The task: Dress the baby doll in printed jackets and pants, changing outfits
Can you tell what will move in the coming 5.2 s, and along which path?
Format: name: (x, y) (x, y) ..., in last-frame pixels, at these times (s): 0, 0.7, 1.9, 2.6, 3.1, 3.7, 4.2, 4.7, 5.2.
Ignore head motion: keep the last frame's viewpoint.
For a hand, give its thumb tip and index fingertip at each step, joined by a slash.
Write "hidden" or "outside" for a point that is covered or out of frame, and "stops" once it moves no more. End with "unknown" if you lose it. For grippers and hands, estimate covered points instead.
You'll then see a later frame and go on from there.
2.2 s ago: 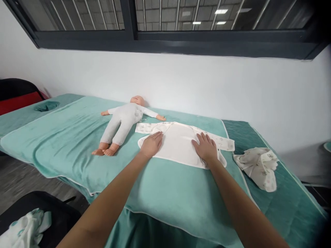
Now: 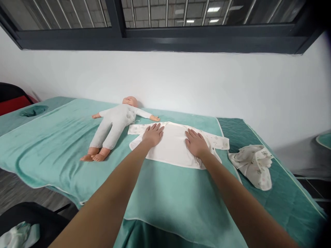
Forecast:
baby doll with white cloth body: (117, 117) (117, 117) (116, 116) (175, 132) (175, 135) (173, 136) (179, 138) (183, 142) (187, 142)
white printed baby jacket: (173, 145) (173, 145) (173, 145) (173, 145) (173, 145) (173, 145) (158, 149) (162, 147) (163, 147)
left hand: (162, 132)/(164, 127) (160, 138)/(161, 132) (112, 119)/(118, 122) (167, 135)/(168, 131) (157, 133)/(158, 134) (166, 135)/(163, 133) (160, 137)/(164, 135) (152, 132)/(153, 133) (142, 129)/(144, 130)

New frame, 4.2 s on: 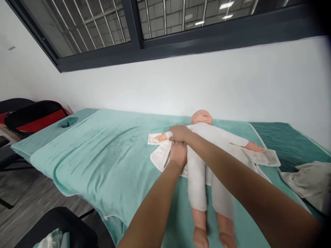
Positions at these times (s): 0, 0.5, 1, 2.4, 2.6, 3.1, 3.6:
baby doll with white cloth body: (207, 148) (215, 153) (220, 154) (213, 151) (212, 150) (204, 151) (208, 153)
white printed baby jacket: (181, 160) (187, 158) (188, 159) (189, 158) (188, 158) (236, 175) (202, 160)
left hand: (184, 146)/(187, 143) (174, 141)/(175, 141) (163, 138)/(165, 138) (180, 139)/(179, 143) (182, 138)/(182, 141) (197, 122)/(196, 128) (207, 130)/(212, 130)
right hand: (170, 139)/(172, 135) (175, 133)/(179, 131) (177, 136)/(182, 137) (239, 144)/(232, 140) (236, 143)/(231, 137) (219, 150)/(216, 136) (220, 149)/(216, 136)

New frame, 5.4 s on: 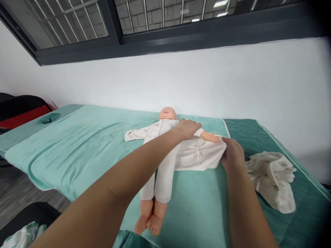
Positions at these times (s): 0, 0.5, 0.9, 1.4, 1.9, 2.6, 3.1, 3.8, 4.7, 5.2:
baby doll with white cloth body: (163, 141) (162, 142) (163, 142) (164, 152) stops
white printed baby jacket: hidden hidden (192, 153) (170, 142) (164, 146) (168, 146) (168, 146) (169, 146) (171, 144) (171, 145)
left hand: (191, 132)/(196, 130) (188, 134)/(193, 133) (193, 138)/(194, 130) (167, 121)/(168, 121) (140, 163)/(140, 156) (147, 168)/(149, 169) (140, 171)/(142, 166) (132, 150)/(131, 140) (122, 140)/(126, 133) (121, 141)/(124, 133)

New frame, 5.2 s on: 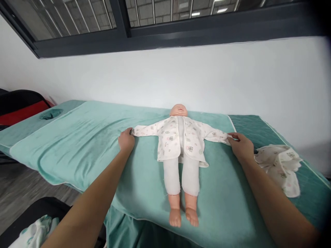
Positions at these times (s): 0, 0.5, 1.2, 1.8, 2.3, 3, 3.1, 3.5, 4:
baby doll with white cloth body: (181, 143) (181, 143) (181, 143) (181, 142) (182, 135) stops
white printed baby jacket: (181, 138) (182, 138) (181, 139) (181, 137) (182, 131) stops
white printed baby pants: (279, 167) (279, 167) (279, 167) (279, 167) (279, 167) (279, 167) (279, 167) (279, 167) (259, 156)
left hand: (129, 136)/(132, 128) (130, 135)/(132, 129) (134, 132)/(136, 133) (164, 127)/(169, 128) (168, 121)/(172, 122) (139, 123)/(139, 122) (137, 126)/(133, 124) (148, 138)/(150, 136) (156, 157)/(158, 155)
right hand: (229, 137)/(228, 134) (239, 137)/(237, 132) (210, 138)/(208, 138) (199, 132)/(195, 130) (200, 128)/(199, 125) (240, 140)/(242, 134) (247, 149)/(250, 143) (254, 173)/(256, 161) (264, 160)/(267, 155)

